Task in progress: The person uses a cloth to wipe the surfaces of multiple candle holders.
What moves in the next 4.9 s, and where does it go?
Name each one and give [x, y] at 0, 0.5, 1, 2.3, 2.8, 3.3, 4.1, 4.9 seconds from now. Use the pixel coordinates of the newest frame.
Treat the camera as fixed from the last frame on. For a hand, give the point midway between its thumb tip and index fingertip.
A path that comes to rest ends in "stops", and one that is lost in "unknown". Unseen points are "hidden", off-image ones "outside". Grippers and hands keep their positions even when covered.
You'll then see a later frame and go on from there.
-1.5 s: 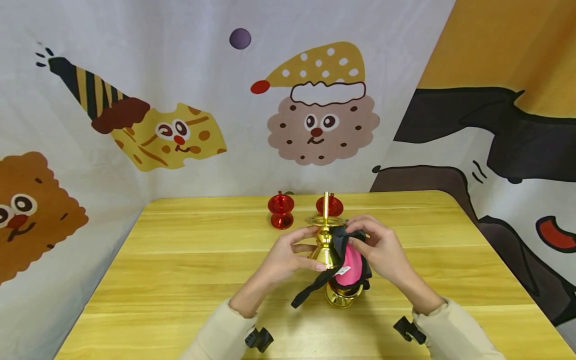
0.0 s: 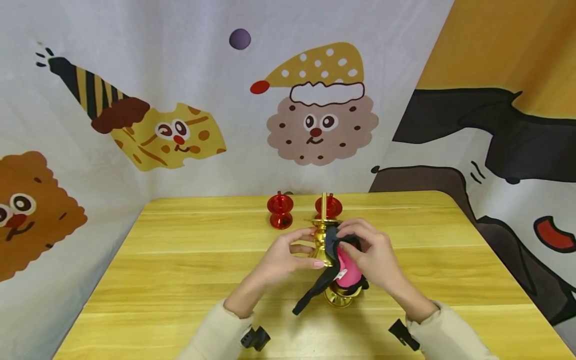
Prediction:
gold candle holder: [321, 239] [323, 237] [326, 233] [320, 243] [290, 228] [250, 217] [242, 222] [242, 212]
black and pink cloth: [345, 264] [347, 264] [349, 262] [345, 265] [357, 257] [394, 245] [412, 253] [417, 252]
left hand: [323, 246] [327, 248] [322, 242] [308, 229] [278, 220] [237, 214] [230, 220] [232, 214]
right hand: [341, 243] [344, 241] [348, 238] [342, 247] [365, 234] [419, 216] [435, 224] [439, 228]

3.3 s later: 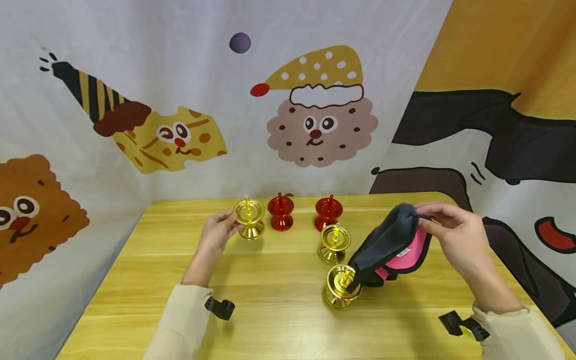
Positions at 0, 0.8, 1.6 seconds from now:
black and pink cloth: [394, 246] [412, 254] [417, 253]
right hand: [419, 217] [435, 225] [439, 229]

